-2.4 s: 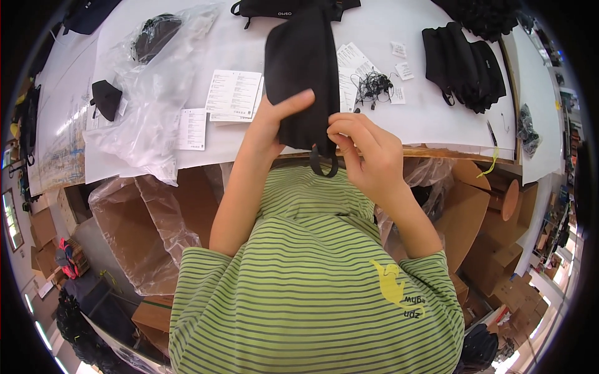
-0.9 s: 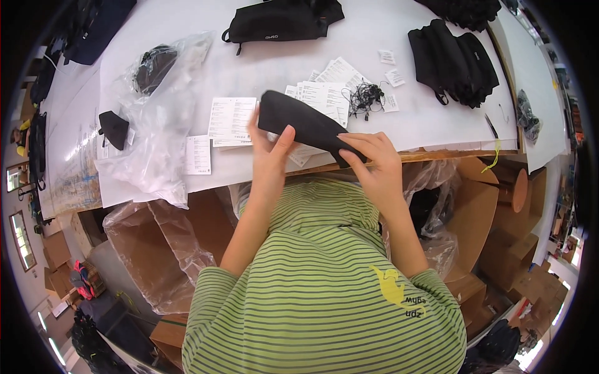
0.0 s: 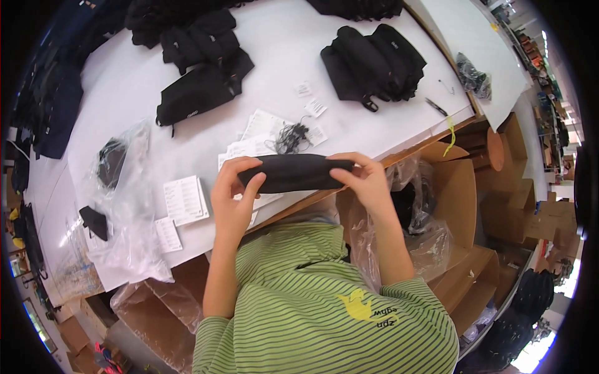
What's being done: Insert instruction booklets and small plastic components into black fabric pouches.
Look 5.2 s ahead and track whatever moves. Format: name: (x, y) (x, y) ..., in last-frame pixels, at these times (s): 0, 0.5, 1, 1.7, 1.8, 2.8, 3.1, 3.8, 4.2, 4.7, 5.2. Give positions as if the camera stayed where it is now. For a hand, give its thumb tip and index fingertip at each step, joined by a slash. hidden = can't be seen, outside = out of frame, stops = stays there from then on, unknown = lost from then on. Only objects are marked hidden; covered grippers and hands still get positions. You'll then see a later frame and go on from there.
black fabric pouch: (295, 173) (402, 52) stops
black fabric pouch: (195, 93) (195, 93) (195, 93) (195, 93) (195, 93) (195, 93) (195, 93) (195, 93) (193, 98) (208, 157) (209, 165)
black fabric pouch: hidden hidden hidden hidden hidden hidden hidden hidden (211, 121) (221, 135) (211, 147)
folded instruction booklet with black cover: (184, 199) (184, 199) (184, 199) (190, 194) (191, 195) (242, 207) (251, 229) (249, 190) (256, 194) (252, 199) (247, 204)
black tag string with plastic lock: hidden hidden hidden (321, 60) (328, 56) (245, 193) (256, 204) (250, 185) (257, 186) (249, 192) (240, 199)
right hand: (337, 169)/(337, 156) (393, 62)/(401, 56) (291, 121)/(298, 119) (331, 55)/(337, 54) (320, 66)/(327, 65) (250, 201)/(252, 195) (257, 210)/(258, 203) (255, 192)/(259, 192) (262, 196)/(265, 195) (243, 196)/(241, 190) (247, 205)/(244, 197)

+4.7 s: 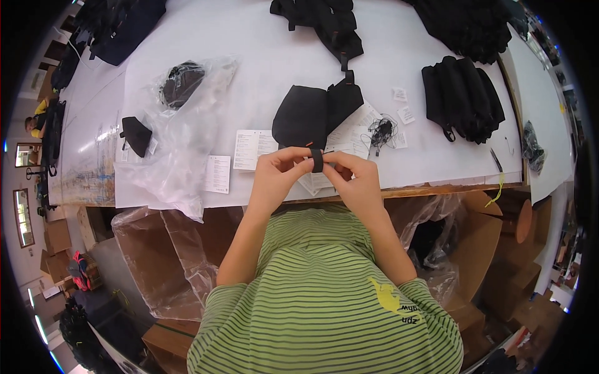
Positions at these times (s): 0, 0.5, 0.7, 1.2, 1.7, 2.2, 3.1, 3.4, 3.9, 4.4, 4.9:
black fabric pouch: (300, 117) (301, 125) (298, 127) (297, 132) (296, 134) (297, 133) (318, 139) (327, 143) (340, 164) (333, 169) (332, 186)
folded instruction booklet with black cover: (329, 172) (324, 176) (321, 177) (330, 169) (329, 171) (328, 176) (378, 164) (394, 148) hidden hidden hidden
black tag string with plastic lock: (336, 164) (329, 167) (326, 168) (342, 173) (334, 179) (335, 178) (381, 157) (403, 156) hidden hidden hidden
left hand: (312, 162)/(314, 151) (304, 168)/(301, 165) (291, 169)/(288, 166) (327, 183)/(326, 178) (324, 182)/(322, 176) (326, 183)/(323, 177) (313, 128)/(330, 118) (310, 129)/(317, 119) (328, 175)/(340, 165) (313, 173)/(326, 162) (304, 191)/(319, 181)
right hand: (324, 166)/(323, 160) (326, 176)/(326, 167) (352, 170)/(354, 164) (353, 168)/(351, 171) (340, 177)/(338, 179) (339, 174)/(339, 175) (405, 154)/(394, 160) (434, 154)/(420, 160) (363, 179)/(366, 168) (360, 182)/(361, 173) (352, 191)/(354, 183)

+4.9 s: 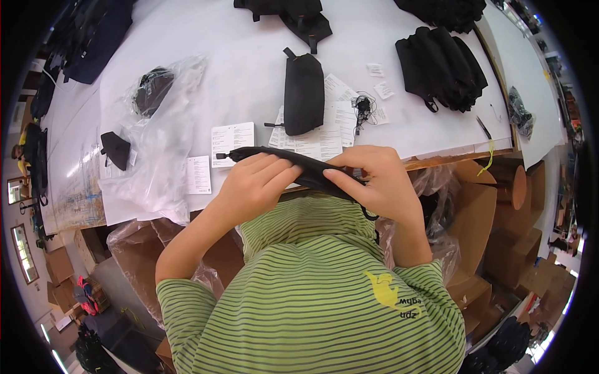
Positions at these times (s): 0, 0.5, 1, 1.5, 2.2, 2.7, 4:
black fabric pouch: (309, 171) (302, 219) (289, 217) (305, 224) (329, 208) (331, 197) (299, 128)
folded instruction booklet with black cover: hidden hidden (398, 174) (373, 139) hidden hidden hidden
black tag string with plastic lock: hidden hidden (362, 174) (372, 184) hidden hidden hidden
left hand: (283, 180)/(296, 167) (282, 239)/(277, 227) (273, 221)/(277, 214) (289, 230)/(284, 220) (315, 222)/(322, 214) (378, 85)/(379, 82) (312, 147)/(313, 130)
right hand: (331, 174)/(332, 165) (332, 225)/(328, 210) (390, 187)/(390, 166) (387, 131)/(372, 141) (335, 220)/(352, 213) (356, 226)/(359, 215) (336, 168)/(337, 149)

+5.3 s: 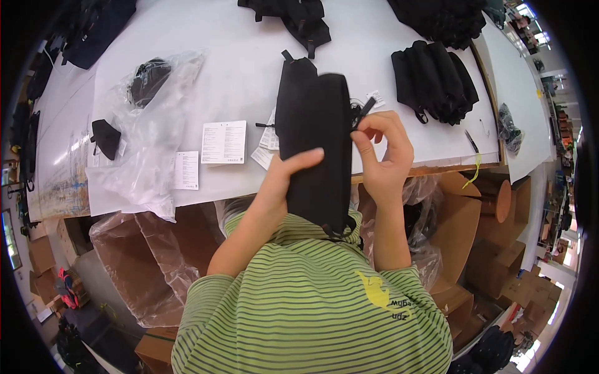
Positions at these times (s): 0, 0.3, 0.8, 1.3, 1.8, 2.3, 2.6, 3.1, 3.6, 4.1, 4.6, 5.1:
black fabric pouch: (318, 150) (282, 123) (306, 122) (326, 133) (464, 73) stops
folded instruction booklet with black cover: (224, 142) (224, 142) (224, 142) (224, 142) (224, 142) (224, 142) (222, 143) (230, 151) (262, 152) (292, 151) (302, 160) (299, 179)
black tag string with plastic lock: hidden hidden hidden hidden hidden (353, 102) (376, 81) (406, 79) (421, 57) (315, 131) (319, 137) (309, 154)
left hand: (322, 153)/(323, 142) (267, 113)/(287, 113) (291, 132)/(298, 115) (289, 126)/(280, 116) (262, 137)/(250, 118) (211, 142)/(194, 129) (206, 141)/(196, 137) (229, 140)/(213, 125) (278, 144)/(262, 120) (297, 141)/(296, 126) (300, 153)/(303, 141) (301, 156)/(305, 154)
right hand: (356, 130)/(363, 126) (325, 186)/(330, 178) (329, 167)/(339, 138) (370, 144)/(374, 130) (470, 85)/(478, 85) (354, 99)/(360, 98) (385, 64)/(390, 63) (431, 50)/(432, 50) (445, 55)/(441, 56) (319, 136)/(323, 131) (320, 140)/(322, 134) (312, 157)/(315, 151)

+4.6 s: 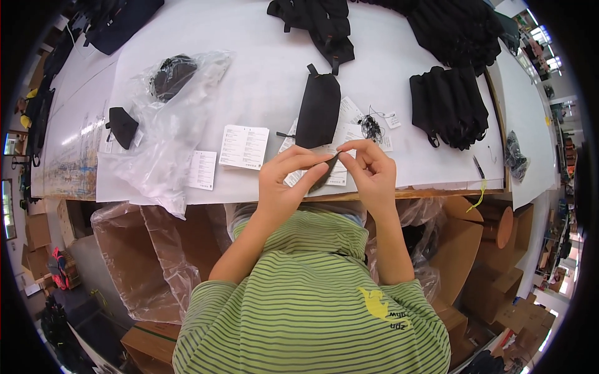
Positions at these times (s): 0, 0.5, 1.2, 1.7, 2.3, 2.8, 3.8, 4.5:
black fabric pouch: (318, 111) (318, 111) (318, 111) (318, 111) (318, 111) (321, 112) (333, 145) hidden
folded instruction booklet with black cover: (324, 173) (319, 189) (317, 165) (343, 181) (337, 190) (362, 165) (358, 204) (368, 175)
black tag string with plastic lock: (339, 152) (327, 168) (329, 155) (340, 167) (329, 170) hidden hidden (387, 135)
left hand: (319, 166)/(324, 155) (318, 169)/(322, 168) (319, 165)/(321, 153) (320, 171)/(328, 173) (326, 168)/(327, 171) (325, 75)/(316, 74) (328, 164)/(333, 152) (368, 135)/(369, 133)
right hand: (339, 156)/(342, 150) (330, 171)/(333, 166) (332, 161)/(336, 157) (343, 171)/(345, 162) (331, 175)/(335, 168) (360, 162)/(363, 164) (343, 166)/(346, 159) (403, 137)/(399, 133)

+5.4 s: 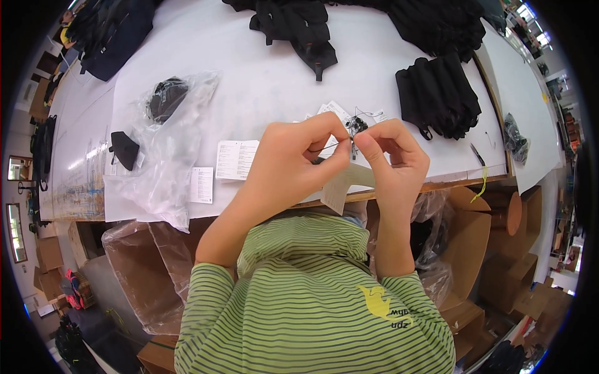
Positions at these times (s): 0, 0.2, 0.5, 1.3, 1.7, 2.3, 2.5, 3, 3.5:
black fabric pouch: hidden hidden hidden hidden hidden hidden hidden (337, 150) (357, 155)
folded instruction booklet with black cover: (344, 185) (343, 185) (346, 186) (348, 186) (350, 185) (343, 188) (343, 188) (376, 162) (381, 140)
black tag string with plastic lock: (344, 141) (344, 141) (347, 139) (352, 138) (349, 137) (351, 134) (352, 134) (401, 116) (411, 121)
left hand: (343, 144)/(338, 144) (345, 144)/(340, 145) (344, 143)/(340, 142) (347, 145)/(342, 142) (347, 140)/(344, 140) (346, 141)/(341, 140) (349, 138)/(345, 139) (335, 175)/(327, 144) (340, 162)/(339, 143)
right hand: (355, 136)/(363, 137) (357, 134)/(367, 136) (359, 131)/(365, 133) (362, 128)/(363, 131) (369, 125)/(368, 128) (358, 128)/(364, 132) (358, 126)/(364, 130) (415, 107)/(407, 109) (430, 120)/(419, 119)

